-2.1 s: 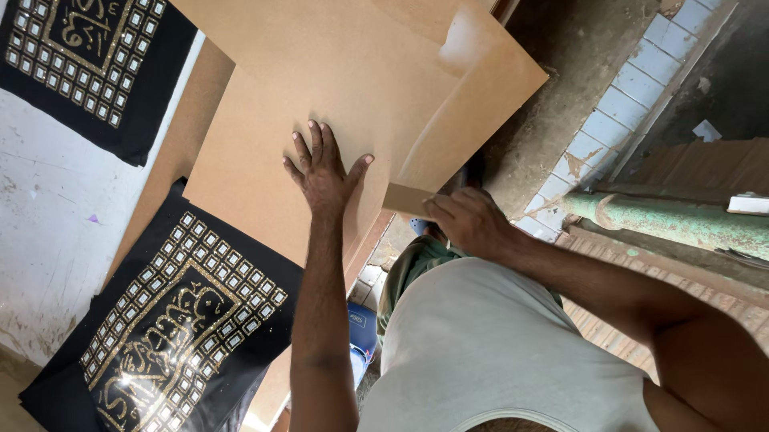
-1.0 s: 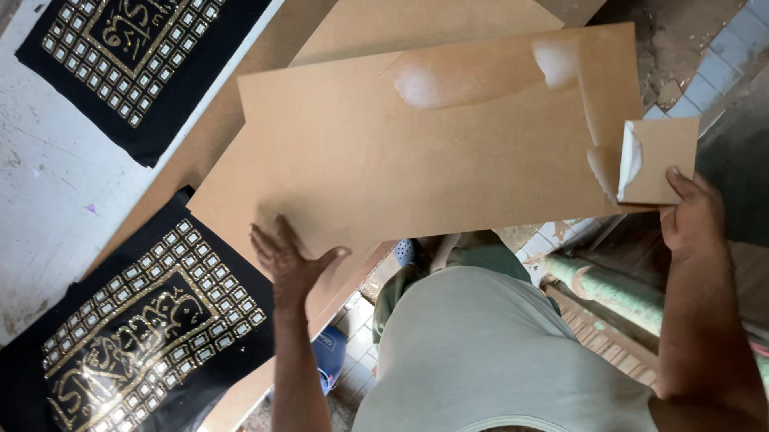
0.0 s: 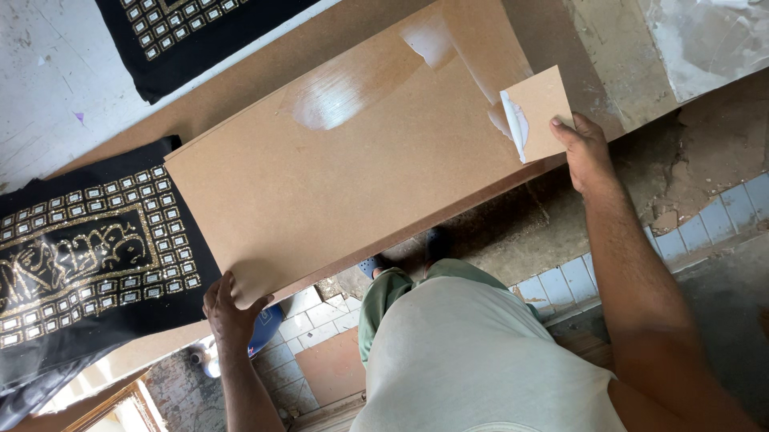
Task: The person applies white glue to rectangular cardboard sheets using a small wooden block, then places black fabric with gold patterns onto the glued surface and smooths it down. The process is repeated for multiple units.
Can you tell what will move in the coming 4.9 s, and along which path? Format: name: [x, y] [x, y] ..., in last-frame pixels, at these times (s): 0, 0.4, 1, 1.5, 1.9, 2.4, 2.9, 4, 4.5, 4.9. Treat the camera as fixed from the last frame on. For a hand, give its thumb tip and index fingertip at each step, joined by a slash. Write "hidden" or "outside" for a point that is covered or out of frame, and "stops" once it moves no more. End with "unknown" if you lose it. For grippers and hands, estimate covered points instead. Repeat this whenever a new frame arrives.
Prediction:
large rectangular cardboard sheet: [354, 150] [362, 146] [358, 148] [345, 152] [351, 152] [350, 155] [350, 157] [351, 168] [319, 190] [320, 195]
small wooden glue spreader block: [537, 115] [550, 99] [515, 131] [498, 80] [410, 132] [341, 251] [365, 142] [417, 154] [273, 259] [297, 261]
left hand: [272, 299]/[227, 273] [275, 297]/[226, 271] [276, 297]/[231, 273] [275, 296]/[231, 274] [274, 296]/[228, 275] [273, 298]/[225, 277] [273, 300]/[225, 280] [268, 301]/[220, 280] [198, 266]/[194, 265] [200, 252]/[198, 254]
right hand: [553, 120]/[549, 114] [558, 121]/[561, 113] [520, 147]/[522, 154] [500, 95]/[500, 90] [436, 149]/[437, 153] [361, 253]/[360, 248] [384, 166]/[380, 158] [423, 173]/[423, 164] [297, 279]/[286, 269] [315, 283]/[310, 270]

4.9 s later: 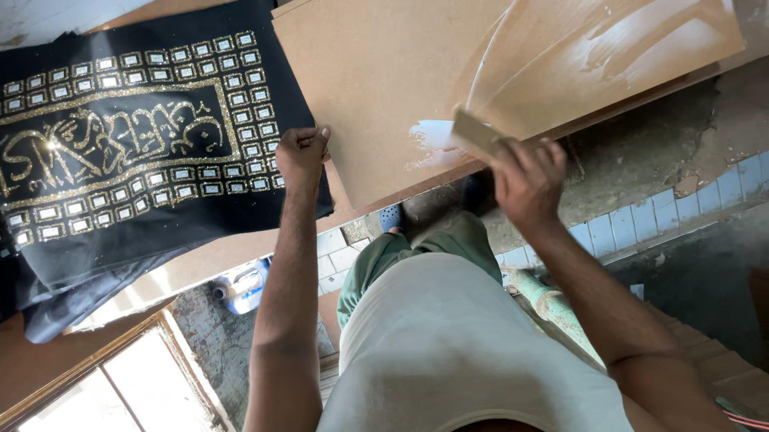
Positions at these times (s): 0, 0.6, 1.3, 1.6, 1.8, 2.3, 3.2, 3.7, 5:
large rectangular cardboard sheet: [499, 62] [494, 72] [491, 68] [490, 64] [494, 68] [493, 55] outside outside outside
small wooden glue spreader block: [479, 134] [352, 205] [356, 205] [558, 46] [408, 160] [713, 94] outside outside [655, 50]
left hand: [326, 130]/[319, 135] [324, 132]/[317, 135] [325, 132]/[318, 135] [326, 132]/[318, 135] [329, 130]/[318, 127] [313, 114]/[312, 118] [508, 121]/[498, 118] [633, 110]/[633, 132] [486, 103]/[471, 64]
right hand: [499, 162]/[500, 144] [377, 222]/[369, 206] [389, 217]/[385, 210] [559, 52]/[560, 49] [428, 184]/[427, 176] [712, 111]/[709, 103] outside outside [658, 85]/[658, 74]

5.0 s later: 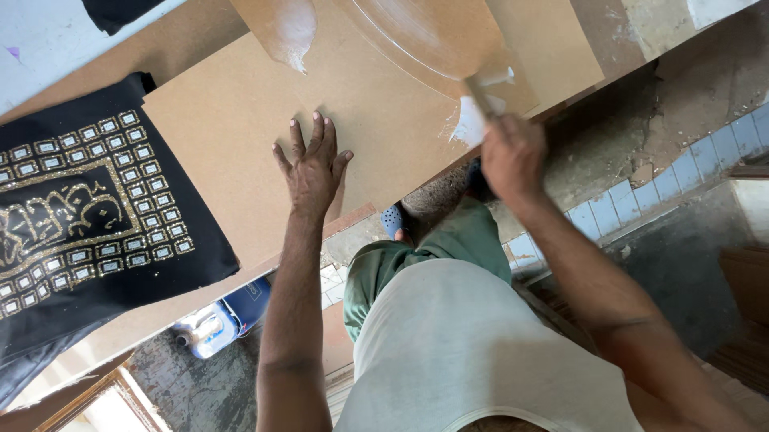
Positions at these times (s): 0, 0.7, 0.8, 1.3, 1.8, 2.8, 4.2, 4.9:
large rectangular cardboard sheet: [367, 54] [381, 63] [400, 57] [414, 107] [373, 85] stops
small wooden glue spreader block: [481, 100] [444, 171] [520, 149] [663, 105] [596, 42] [535, 128] [423, 176] [464, 63]
left hand: [352, 157]/[330, 122] [342, 152]/[337, 123] [369, 165]/[369, 138] [331, 223]/[248, 189] [287, 257]/[233, 231] [286, 256]/[214, 239] stops
right hand: [490, 131]/[489, 120] [463, 184]/[457, 178] [530, 164]/[525, 148] [678, 120]/[673, 100] [612, 52]/[604, 40] [560, 135]/[546, 119] [447, 164]/[445, 161] [482, 87]/[482, 87]

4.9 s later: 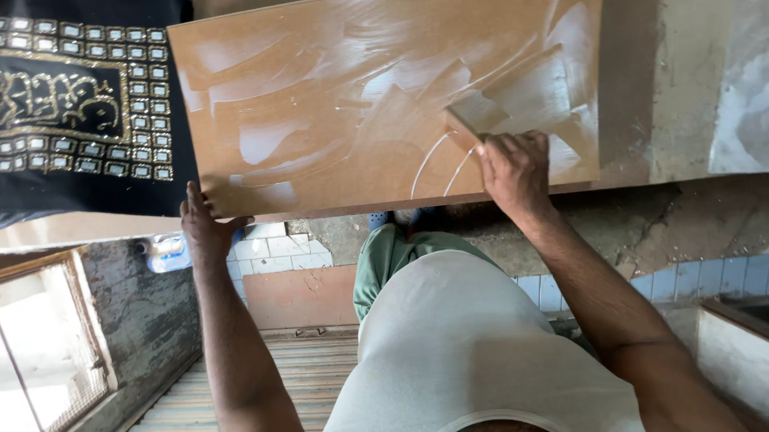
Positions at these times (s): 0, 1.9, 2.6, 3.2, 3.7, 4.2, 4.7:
small wooden glue spreader block: [465, 127] hidden hidden hidden hidden hidden [694, 146]
black fabric with gold patterns: [46, 98] [46, 98] [18, 101] [25, 144] [94, 160] [197, 198] [304, 197]
left hand: [254, 220]/[190, 182] [189, 198]/[170, 188] [23, 165]/[38, 169] [164, 279]/[156, 255] [162, 248]/[163, 209] [60, 133]/[35, 109] [89, 162]/[71, 151]
right hand: [472, 156]/[472, 156] [525, 208]/[560, 205] [472, 260]/[483, 255] [108, 191]/[142, 101] [135, 148]/[146, 144] [331, 245]/[339, 241] [546, 198]/[560, 187]

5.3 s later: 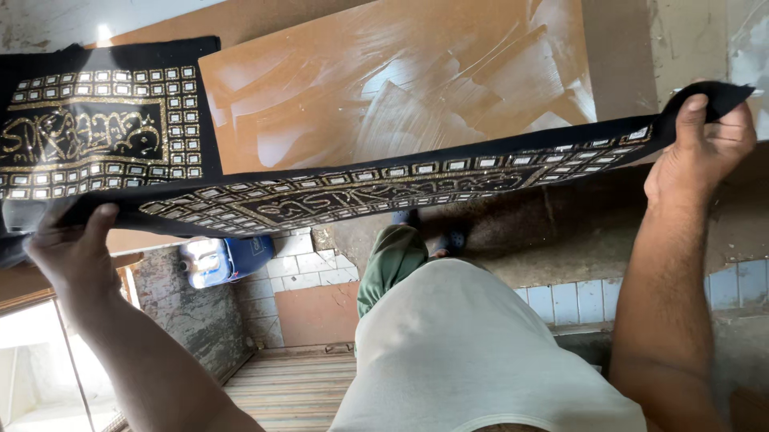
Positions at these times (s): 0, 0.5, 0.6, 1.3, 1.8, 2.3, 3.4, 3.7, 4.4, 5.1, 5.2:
black fabric with gold patterns: [390, 196] [369, 143] [364, 130] [373, 105] [370, 91] [366, 76] [380, 96] [379, 87] [366, 105] [397, 109] [382, 97]
left hand: [113, 214]/[96, 205] [102, 104]/[103, 109] [128, 69]/[128, 76] [187, 55]/[182, 78] [156, 37]/[158, 48] [117, 20]/[124, 25] [145, 46]/[146, 43] [144, 35]/[147, 36] [167, 100]/[171, 100] [166, 81]/[180, 88] [162, 81]/[179, 92]
right hand: [694, 104]/[694, 103] outside outside outside outside outside outside outside outside unknown

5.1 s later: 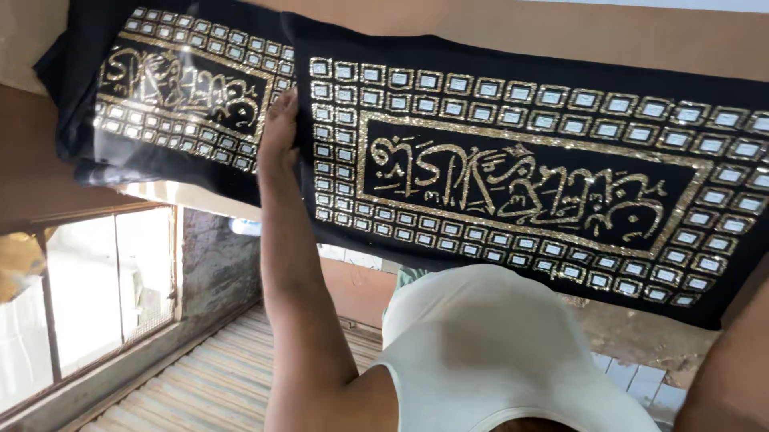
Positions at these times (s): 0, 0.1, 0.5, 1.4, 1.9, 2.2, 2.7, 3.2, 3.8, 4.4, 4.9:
black fabric with gold patterns: [511, 182] [509, 185] [494, 181] [498, 180] [497, 176] [499, 176] [505, 175] [508, 176] stops
left hand: [293, 87]/[301, 90] [290, 87]/[299, 94] [315, 109]/[296, 107] [331, 137]/[299, 125] [362, 182]/[310, 162] [360, 180]/[311, 161] [357, 180]/[309, 161] [361, 182]/[316, 162] [493, 285]/[495, 221] [440, 271]/[414, 203] [433, 170]/[401, 121]

